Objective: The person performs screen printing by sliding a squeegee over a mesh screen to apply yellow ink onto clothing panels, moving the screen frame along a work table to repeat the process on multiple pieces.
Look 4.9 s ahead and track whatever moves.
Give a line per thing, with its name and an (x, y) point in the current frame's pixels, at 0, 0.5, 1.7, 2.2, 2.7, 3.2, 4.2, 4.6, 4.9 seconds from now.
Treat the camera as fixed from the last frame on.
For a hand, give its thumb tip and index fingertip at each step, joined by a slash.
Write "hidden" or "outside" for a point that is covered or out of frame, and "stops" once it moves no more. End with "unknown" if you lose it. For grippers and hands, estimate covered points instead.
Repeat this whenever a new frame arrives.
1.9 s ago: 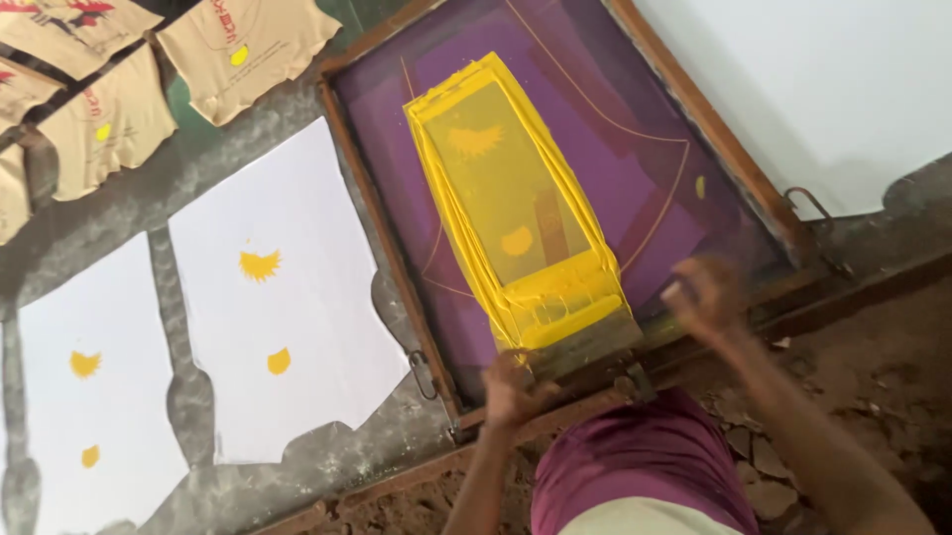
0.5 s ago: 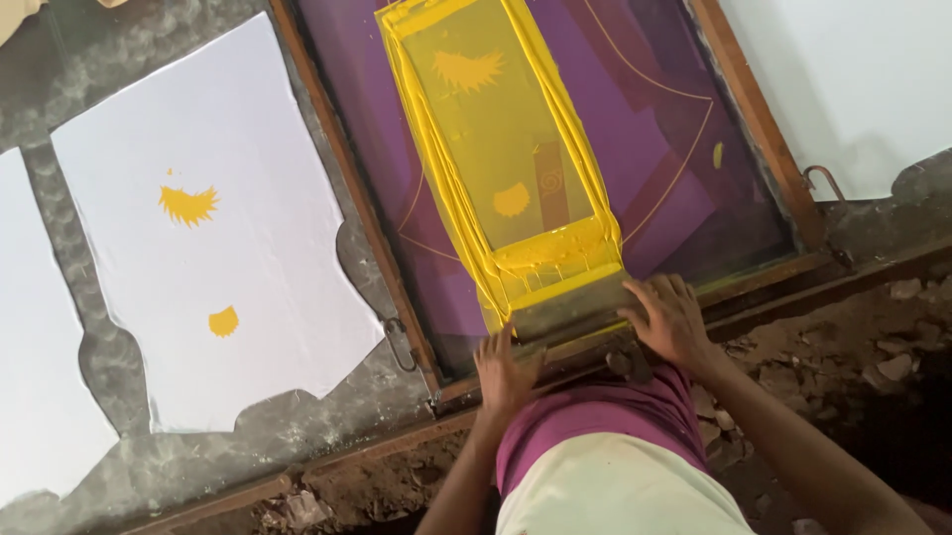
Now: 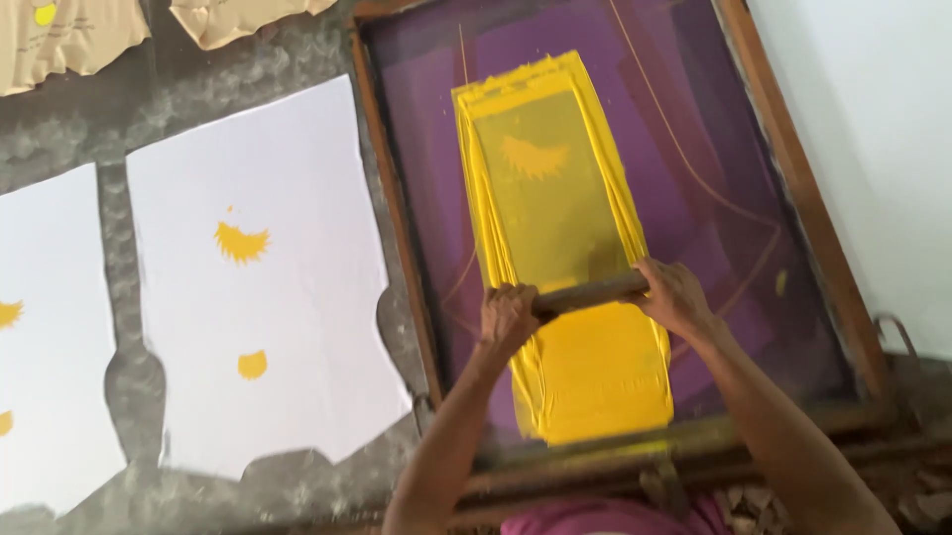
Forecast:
wooden printing screen with purple mesh: (595, 223) (595, 223) (595, 223) (595, 223) (595, 223) (589, 190) (587, 210) (598, 207) (598, 207)
flat gray squeegee: (583, 294) (528, 92) (572, 241) (592, 330) (603, 432) (603, 432) (603, 432) (611, 431) (613, 414)
left hand: (555, 308)/(533, 301) (504, 114)/(478, 107) (549, 247)/(521, 242) (564, 340)/(541, 338) (518, 419)/(495, 399) (412, 346)/(423, 365) (398, 370)/(406, 382) (576, 458)/(552, 416) (594, 451)/(574, 425)
right hand: (620, 295)/(636, 273) (561, 92)/(573, 72) (619, 233)/(625, 213) (632, 329)/(648, 312) (713, 402)/(718, 374) (867, 289)/(859, 299) (866, 300)/(876, 301) (731, 351)/(740, 349) (660, 430)/(659, 402)

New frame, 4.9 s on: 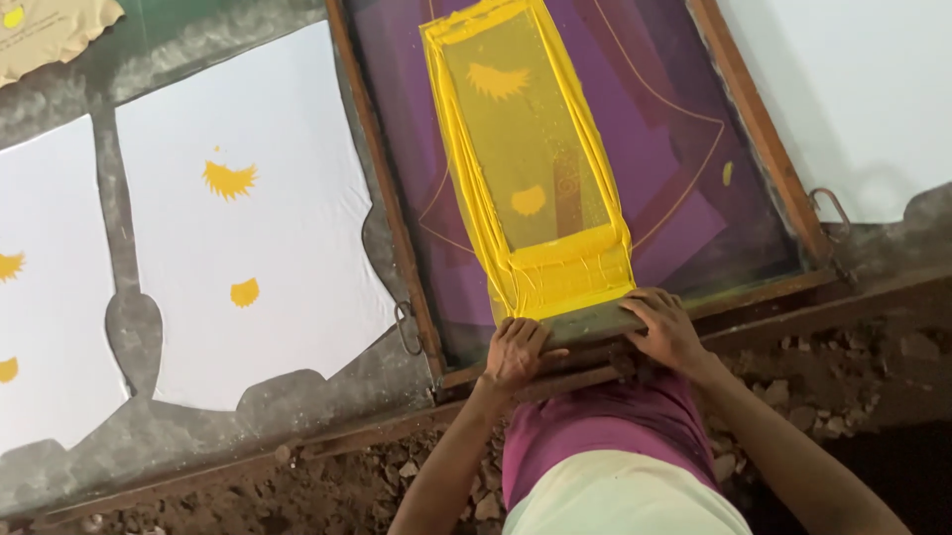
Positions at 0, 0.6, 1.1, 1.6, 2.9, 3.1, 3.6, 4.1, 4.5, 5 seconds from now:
flat gray squeegee: (585, 324) (537, 144) (524, 88) (476, 26) (536, 86) (573, 203) (504, 56) (543, 146) (570, 243) (591, 325)
left hand: (565, 349)/(546, 329) (497, 154)/(487, 155) (486, 98)/(469, 90) (455, 58)/(428, 55) (506, 83)/(492, 80) (538, 198)/(527, 195) (481, 76)/(458, 80) (515, 158)/(493, 157) (539, 254)/(518, 254) (538, 354)/(515, 327)
right hand: (628, 332)/(625, 304) (567, 129)/(573, 112) (551, 70)/(558, 53) (506, 32)/(512, 11) (578, 92)/(586, 71) (620, 216)/(626, 198) (532, 55)/(542, 30) (576, 136)/(584, 121) (607, 239)/(614, 221) (661, 320)/(662, 298)

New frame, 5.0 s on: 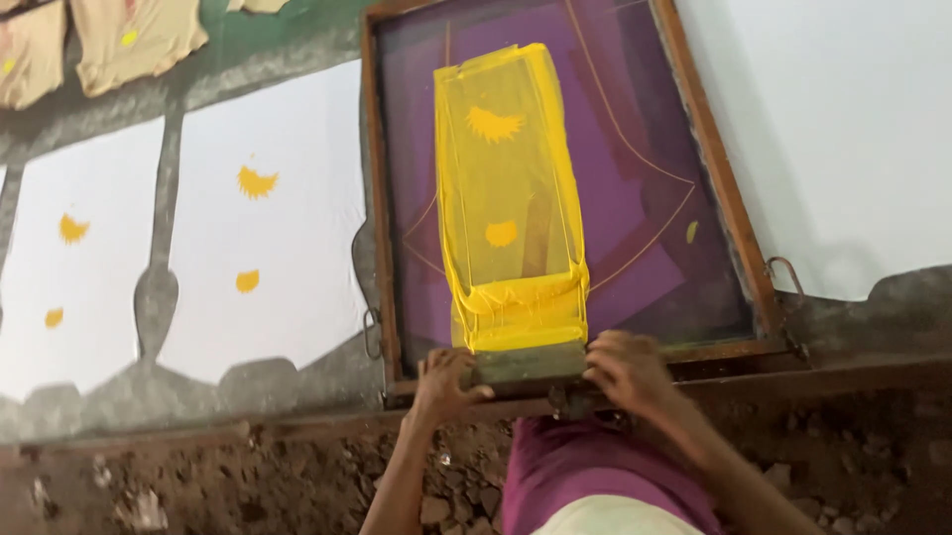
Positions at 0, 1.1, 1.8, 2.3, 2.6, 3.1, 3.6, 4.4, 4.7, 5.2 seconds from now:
wooden printing screen with purple mesh: (543, 175) (519, 189) (542, 200) (547, 180) stops
flat gray squeegee: (530, 366) (527, 378) (527, 378) (528, 368) (524, 341) (500, 128) (514, 207) (496, 98) (523, 252) (522, 330)
left hand: (483, 386)/(465, 358) (337, 316)/(349, 337) (371, 323)/(373, 331) (491, 397)/(500, 365) (498, 352)/(483, 339) (473, 144)/(458, 140) (482, 227)/(470, 227) (485, 125)/(463, 120) (500, 261)/(481, 257) (494, 334)/(475, 329)
right hand: (594, 371)/(598, 350) (800, 277)/(796, 289) (794, 287)/(797, 289) (592, 370)/(605, 340) (564, 348)/(570, 330) (530, 133)/(539, 119) (546, 214)/(557, 198) (520, 107)/(538, 87) (562, 253)/(569, 237) (555, 335)/(565, 314)

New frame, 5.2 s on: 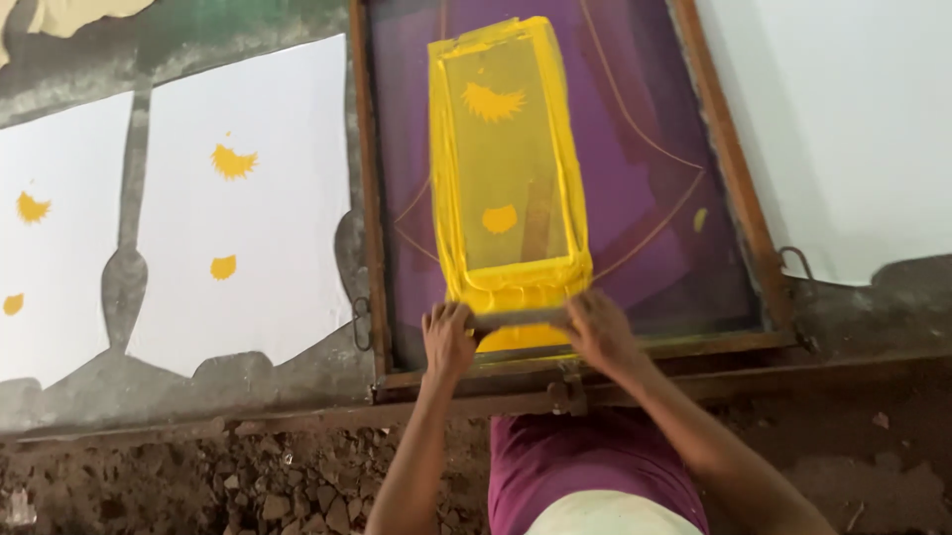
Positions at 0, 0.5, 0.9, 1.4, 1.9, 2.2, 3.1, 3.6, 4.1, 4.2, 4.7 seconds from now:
wooden printing screen with purple mesh: (546, 156) (534, 167) (511, 162) (526, 172) (523, 174) (538, 167) (551, 152) stops
flat gray squeegee: (521, 318) (534, 349) (534, 349) (534, 349) (534, 349) (534, 349) (544, 271) (496, 41) (529, 250) (532, 251) (497, 39)
left hand: (490, 322)/(470, 316) (361, 290)/(351, 305) unknown
right hand: (555, 324)/(566, 302) (746, 268)/(774, 260) (771, 257)/(774, 269) (807, 276)/(803, 279) (801, 278)/(803, 281) (805, 278)/(811, 276) (577, 280)/(592, 258) (526, 55)/(540, 38) (571, 253)/(574, 231) (574, 254)/(579, 233) (526, 53)/(541, 35)

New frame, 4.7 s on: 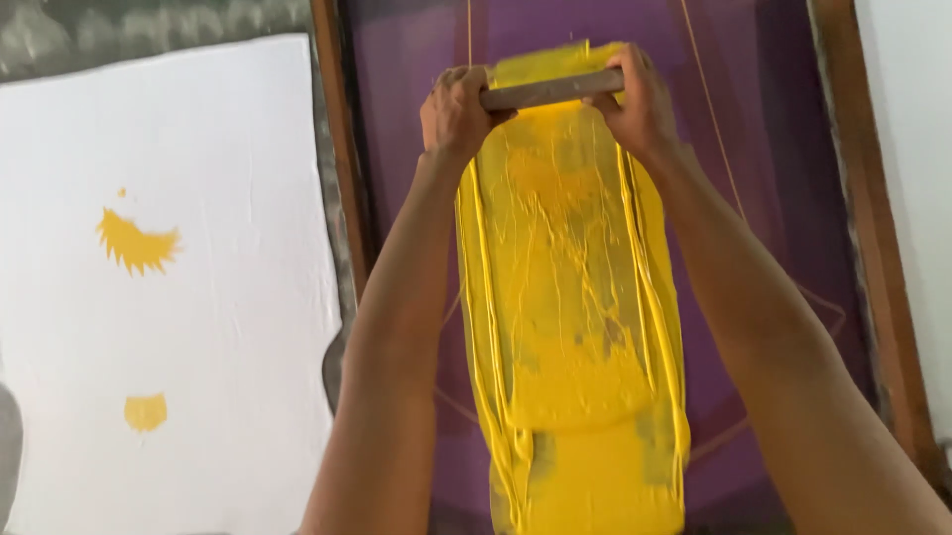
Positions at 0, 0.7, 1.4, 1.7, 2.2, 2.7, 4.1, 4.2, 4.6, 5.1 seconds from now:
wooden printing screen with purple mesh: (610, 250) (610, 250) (602, 252) (580, 260) (592, 283) (606, 271) (612, 242) stops
flat gray squeegee: (550, 86) (590, 446) outside outside outside outside (564, 253) (554, 171) (557, 201) (564, 228)
left hand: (515, 113)/(482, 103) (547, 444)/(512, 438) (342, 418)/(345, 425) (326, 426)/(340, 431) (332, 449)/(348, 459) (342, 437)/(354, 451) (516, 255)/(494, 249) (500, 171)/(485, 167) (516, 215)/(485, 213) (525, 240)/(489, 236)
right hand: (584, 102)/(610, 80) (620, 431)/(647, 418) (878, 397)/(887, 401) (859, 386)/(847, 394) (923, 408)/(902, 417) (914, 402)/(890, 412) (606, 252)/(618, 225) (596, 174)/(611, 143) (599, 204)/(619, 186) (613, 229)/(633, 209)

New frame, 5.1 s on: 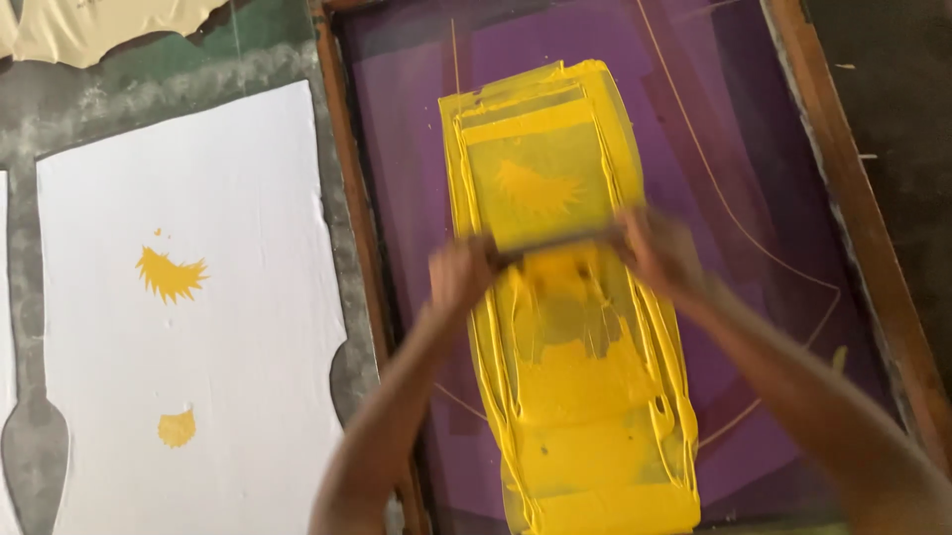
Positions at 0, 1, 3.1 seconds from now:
wooden printing screen with purple mesh: (607, 253) (607, 253) outside
flat gray squeegee: (555, 244) (601, 434) outside
left hand: (522, 260)/(488, 258) (560, 418)/(522, 420) outside
right hand: (605, 242)/(621, 221) (640, 402)/(655, 389) outside

